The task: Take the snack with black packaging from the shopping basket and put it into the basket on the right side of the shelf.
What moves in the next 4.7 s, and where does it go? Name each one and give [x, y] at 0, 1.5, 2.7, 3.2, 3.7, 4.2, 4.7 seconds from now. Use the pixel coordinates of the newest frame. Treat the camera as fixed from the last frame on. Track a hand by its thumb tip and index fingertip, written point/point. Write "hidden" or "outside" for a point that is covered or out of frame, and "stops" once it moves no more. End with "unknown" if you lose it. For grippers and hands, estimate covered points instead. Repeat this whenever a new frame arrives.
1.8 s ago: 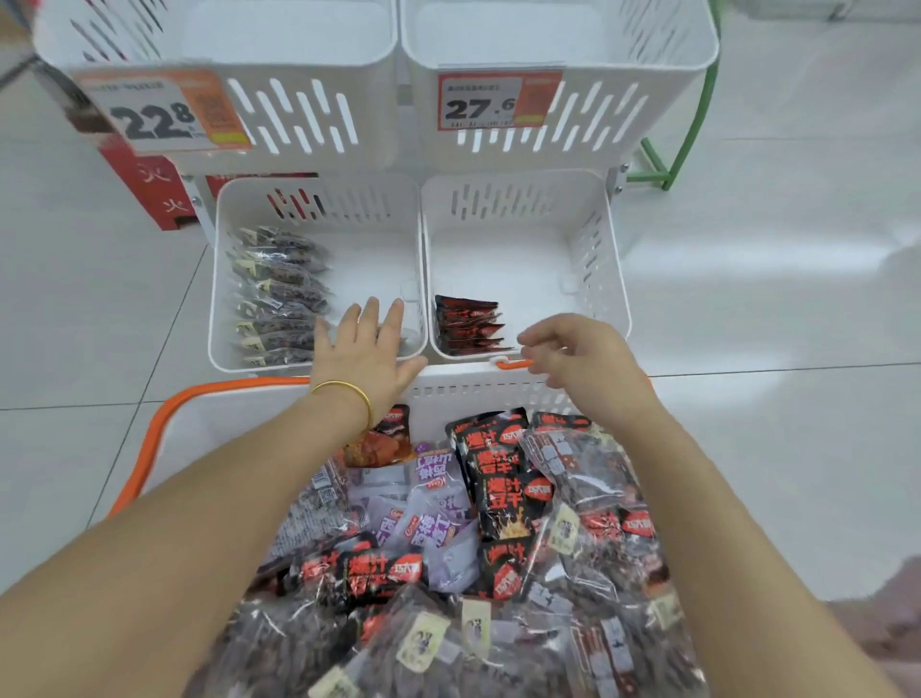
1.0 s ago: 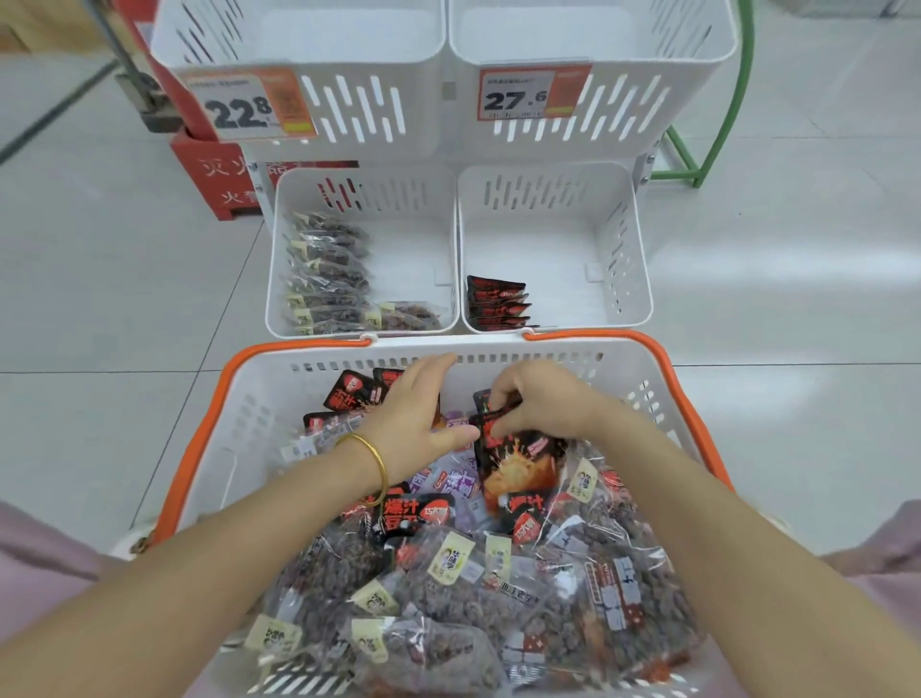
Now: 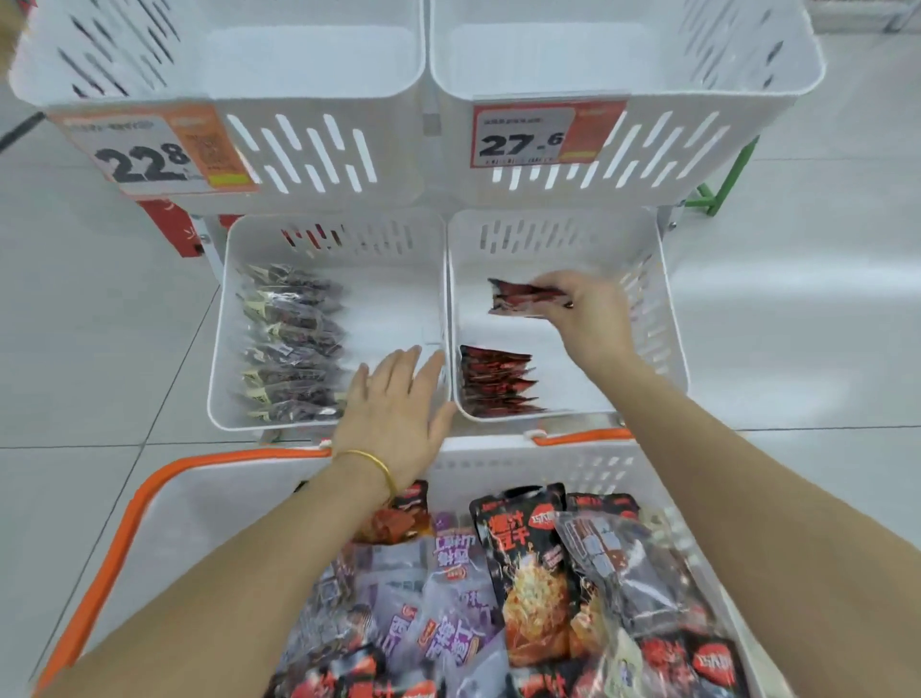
black snack packet: [524, 298] [497, 341] [497, 341] [497, 341] hidden hidden hidden
black snack packet: [527, 568] [526, 573] [535, 291] [487, 323] [498, 332] stops
black snack packet: hidden hidden [518, 551] [518, 551] [518, 551] [522, 565] [338, 533]
left hand: [453, 396]/[436, 344] [433, 500]/[424, 430] [471, 394]/[455, 338] [469, 395]/[452, 333] [422, 402]/[407, 341] [360, 531]/[365, 463] [333, 522]/[333, 516]
right hand: [538, 303]/[531, 283] [509, 545]/[500, 504] [545, 294]/[535, 275] [503, 325]/[487, 311] [502, 476]/[460, 459] [493, 524]/[470, 493] [413, 471]/[408, 453]

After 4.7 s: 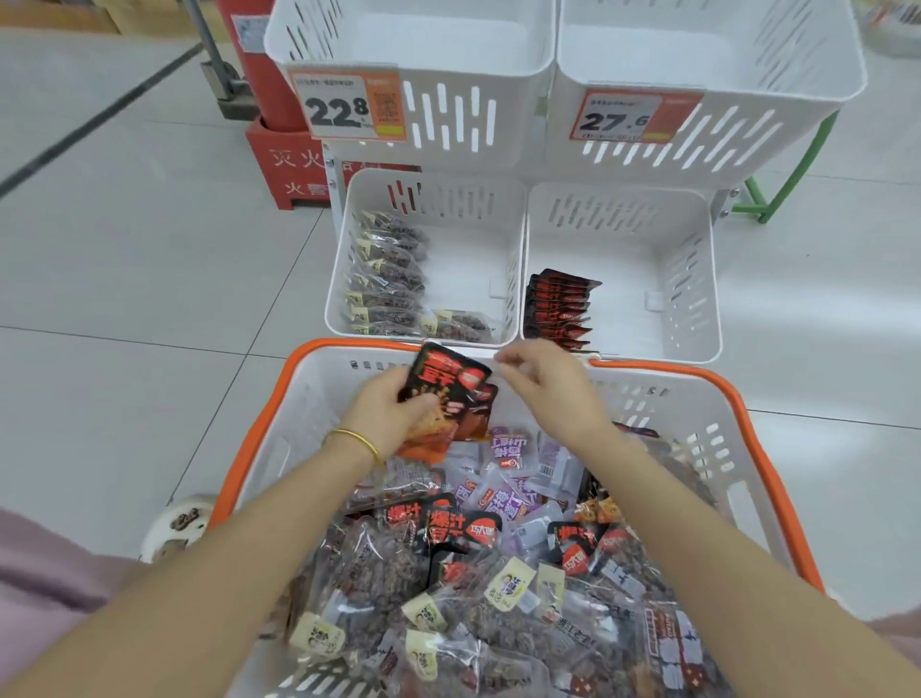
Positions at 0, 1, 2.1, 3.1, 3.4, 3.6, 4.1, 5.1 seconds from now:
black snack packet: [439, 399] [489, 382] [557, 265] stops
black snack packet: [472, 413] [480, 375] [553, 273] [568, 263] hidden hidden hidden hidden
black snack packet: [408, 387] [408, 387] [408, 387] [408, 387] [408, 387] [409, 397] [410, 402] [421, 407]
left hand: [435, 392]/[436, 387] [501, 355]/[489, 350] [547, 312]/[528, 280] [541, 303]/[525, 273] [403, 322]/[409, 288] [335, 394]/[347, 356] [340, 417]/[347, 382] [422, 395]/[406, 345]
right hand: [499, 363]/[493, 353] [519, 345]/[527, 343] [573, 268]/[556, 263] [632, 247]/[613, 248] [487, 368]/[473, 349] [436, 423]/[428, 398] [442, 412]/[435, 394] [482, 520]/[511, 528]

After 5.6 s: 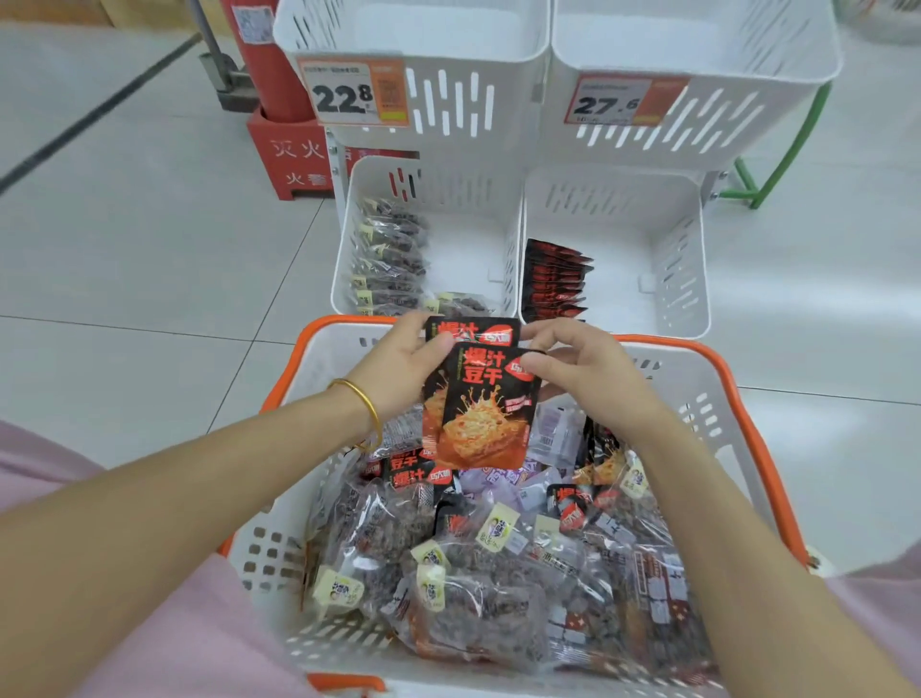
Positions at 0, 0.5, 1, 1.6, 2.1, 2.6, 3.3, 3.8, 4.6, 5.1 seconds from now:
black snack packet: [463, 360] [525, 335] [599, 209] [548, 243] [556, 238] [556, 238] hidden hidden hidden hidden
black snack packet: [489, 406] [530, 344] [602, 201] [549, 236] stops
clear bag of seeds: [400, 434] [400, 434] [400, 434] [400, 434] [400, 434] [394, 423] [452, 383] [423, 416] [434, 344] [473, 221]
left hand: [467, 326]/[452, 319] [523, 328]/[491, 250] [517, 289]/[506, 248] [518, 286]/[511, 249] [491, 283]/[496, 250] [339, 397]/[353, 370] [395, 429]/[388, 440] [435, 346]/[425, 346] [433, 368]/[387, 282] [424, 278]/[390, 215]
right hand: [520, 358]/[531, 364] [553, 324]/[542, 296] [620, 207]/[614, 194] [558, 232]/[565, 223] [553, 327]/[542, 314] [396, 438]/[391, 396] [468, 354]/[459, 339] [412, 406]/[431, 356] [457, 335]/[469, 283] [482, 226]/[485, 192]

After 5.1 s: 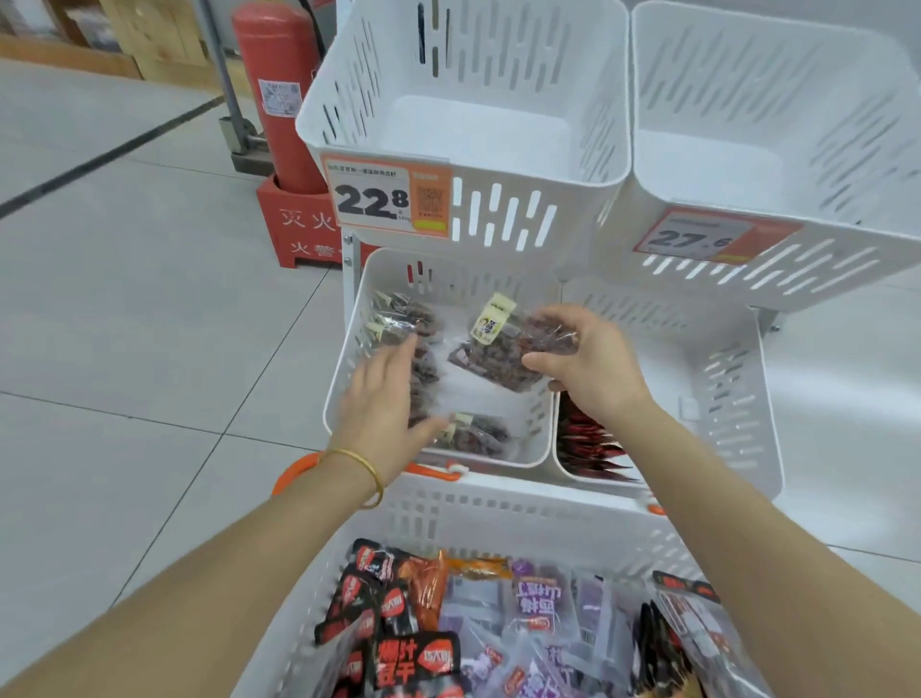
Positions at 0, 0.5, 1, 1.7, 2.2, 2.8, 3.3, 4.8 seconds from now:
clear bag of seeds: [511, 345] [470, 390] [470, 385] [478, 401] stops
clear bag of seeds: outside outside outside outside outside outside outside [466, 355]
left hand: [445, 410]/[410, 328] [425, 404]/[420, 347] [422, 406]/[416, 347] [416, 650]/[412, 540] [467, 688]/[460, 591] [501, 651]/[495, 633] outside/[522, 534] [427, 414]/[424, 368]
right hand: [524, 355]/[529, 314] [497, 395]/[489, 367] [480, 391]/[493, 353] outside outside outside [585, 649]/[573, 635] [473, 361]/[468, 355]

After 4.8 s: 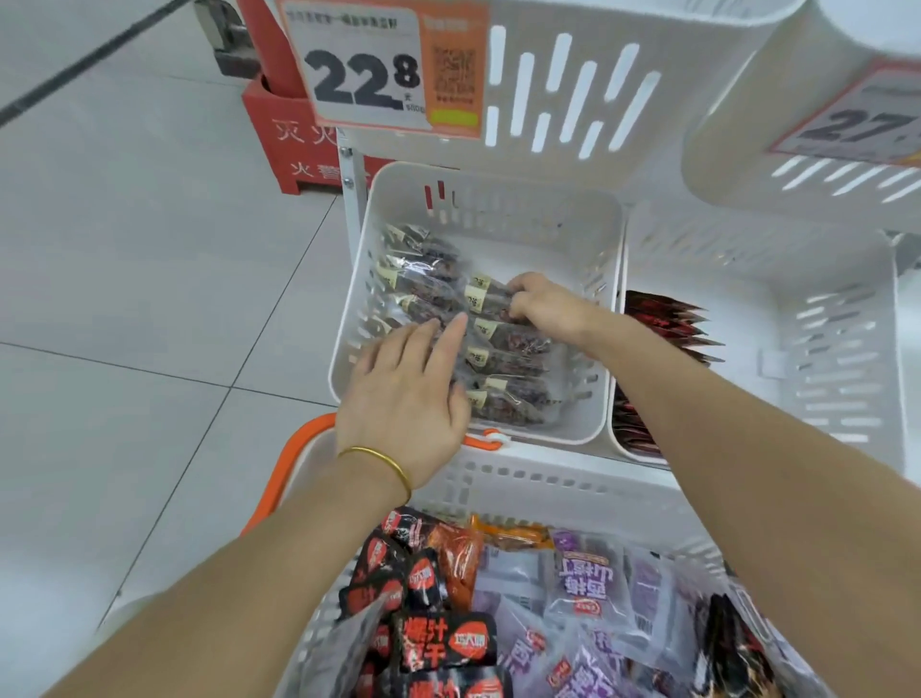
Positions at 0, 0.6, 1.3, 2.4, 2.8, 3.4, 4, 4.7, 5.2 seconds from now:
clear bag of seeds: outside outside outside outside [582, 543] [521, 241] [514, 274] stops
clear bag of seeds: outside outside outside outside [601, 574] [521, 245] [526, 292] hidden hidden
left hand: [452, 383]/[448, 323] [461, 400]/[434, 324] outside/[500, 619] outside/[596, 635] [650, 620]/[542, 356] [445, 391]/[446, 352] [442, 377]/[442, 319] outside/[347, 689] outside
right hand: [507, 310]/[502, 302] [626, 552]/[592, 490] outside outside [652, 647]/[616, 481] [554, 258]/[544, 213] [580, 380]/[566, 296] outside outside/[398, 696]

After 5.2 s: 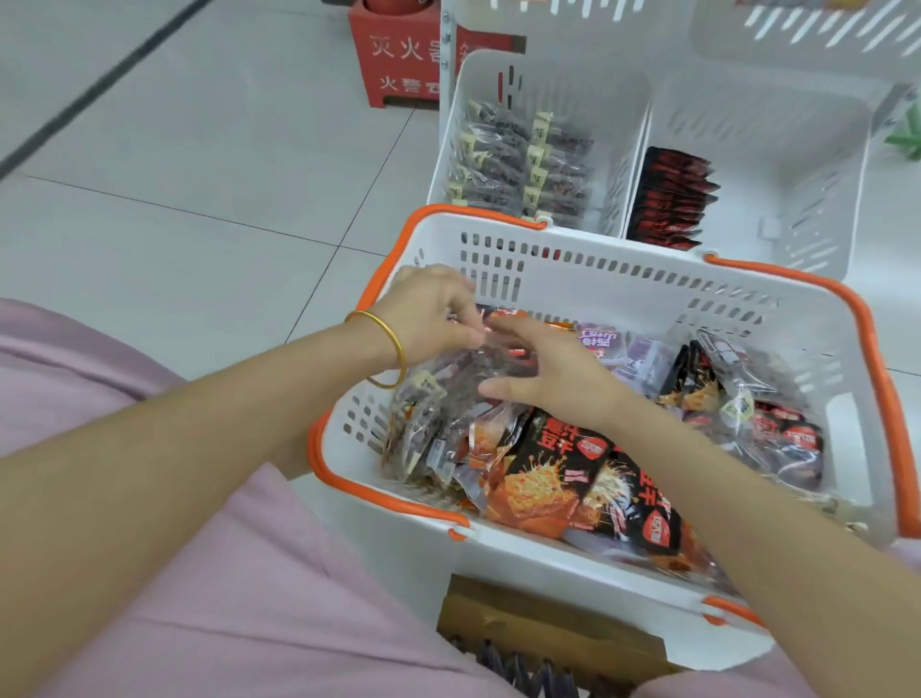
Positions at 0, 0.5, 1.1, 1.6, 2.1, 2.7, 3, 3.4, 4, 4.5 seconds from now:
clear bag of seeds: [468, 386] [547, 339] [566, 330] [573, 307] [593, 298] [589, 287] [557, 275] [563, 189] [510, 89] [517, 109]
clear bag of seeds: hidden [440, 424] [451, 397] [507, 343] [567, 298] [534, 265] [557, 257] [563, 164] [500, 83] [486, 87]
left hand: [481, 332]/[484, 332] [458, 392]/[428, 351] [471, 343]/[466, 352] [507, 261]/[516, 270] [572, 348]/[567, 230] [541, 216]/[545, 232] [582, 283]/[541, 227] [575, 190]/[553, 116] [497, 179]/[488, 179] [496, 176]/[492, 174]
right hand: [474, 383]/[481, 322] [544, 320]/[556, 319] [566, 304]/[578, 303] [583, 272]/[575, 287] [581, 254]/[596, 261] [627, 254]/[622, 266] [591, 242]/[624, 207] [575, 188]/[587, 133] [529, 93]/[533, 53] [542, 94]/[536, 79]

